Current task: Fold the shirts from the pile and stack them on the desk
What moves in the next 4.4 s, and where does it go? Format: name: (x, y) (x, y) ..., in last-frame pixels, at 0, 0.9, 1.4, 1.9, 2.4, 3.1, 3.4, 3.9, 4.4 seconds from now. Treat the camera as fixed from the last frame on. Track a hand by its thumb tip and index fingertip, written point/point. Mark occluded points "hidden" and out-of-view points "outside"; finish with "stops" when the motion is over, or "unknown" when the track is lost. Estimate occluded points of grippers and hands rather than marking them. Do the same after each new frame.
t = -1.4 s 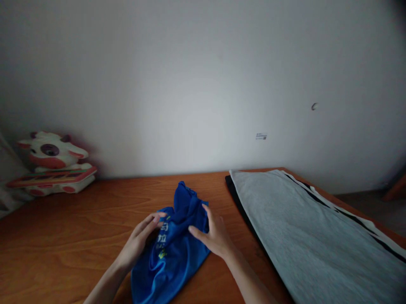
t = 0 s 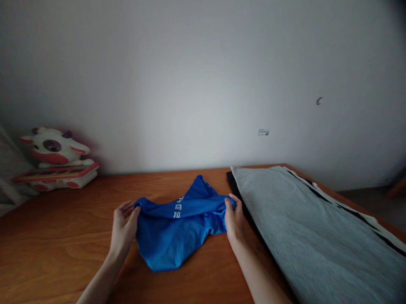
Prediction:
blue printed T-shirt: (180, 224) (176, 241) (183, 228) (200, 223) (168, 215) (177, 222) (186, 247) stops
right hand: (228, 199)/(230, 194) (196, 238)/(192, 229) (184, 242)/(193, 206) (205, 212)/(199, 217) (230, 193)/(209, 193) (192, 222)/(195, 219) (198, 213)/(198, 214) (203, 207)/(201, 209) (205, 206)/(206, 212)

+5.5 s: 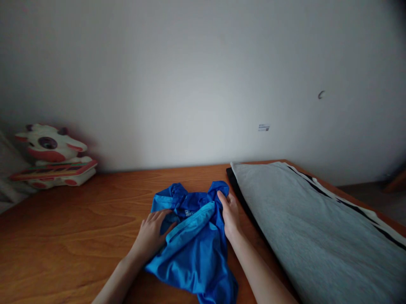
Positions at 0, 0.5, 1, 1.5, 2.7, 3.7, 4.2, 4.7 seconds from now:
blue printed T-shirt: (192, 241) (189, 240) (189, 242) (185, 230) (188, 237) (186, 243) (173, 249) (157, 237)
left hand: (175, 222)/(174, 213) (158, 215)/(153, 223) (171, 221)/(168, 213) (130, 201)/(126, 200) (141, 205)/(143, 229) (168, 220)/(168, 208) (163, 218)/(164, 214) (160, 219)/(147, 208)
right hand: (220, 193)/(220, 191) (230, 194)/(231, 194) (197, 212)/(205, 197) (213, 196)/(213, 196) (224, 188)/(215, 206) (207, 198)/(205, 209) (216, 193)/(212, 205) (216, 193)/(214, 206)

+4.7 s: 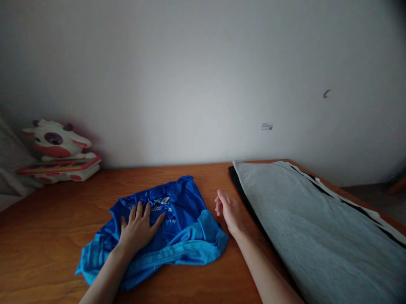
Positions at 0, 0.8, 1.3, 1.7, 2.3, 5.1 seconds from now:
blue printed T-shirt: (160, 232) (165, 237) (166, 237) (171, 237) (174, 235) (182, 239)
left hand: (162, 215)/(150, 204) (173, 218)/(171, 210) (180, 226)/(185, 206) (170, 213)/(170, 202) (170, 213)/(165, 209) unknown
right hand: (219, 190)/(217, 203) (227, 193)/(222, 214) (196, 225)/(193, 216) unknown

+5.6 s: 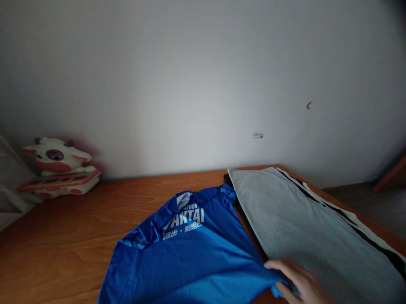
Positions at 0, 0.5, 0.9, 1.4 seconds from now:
right hand: (276, 279)/(262, 264) (246, 278)/(245, 270) (208, 213)/(209, 202) (210, 200)/(207, 199)

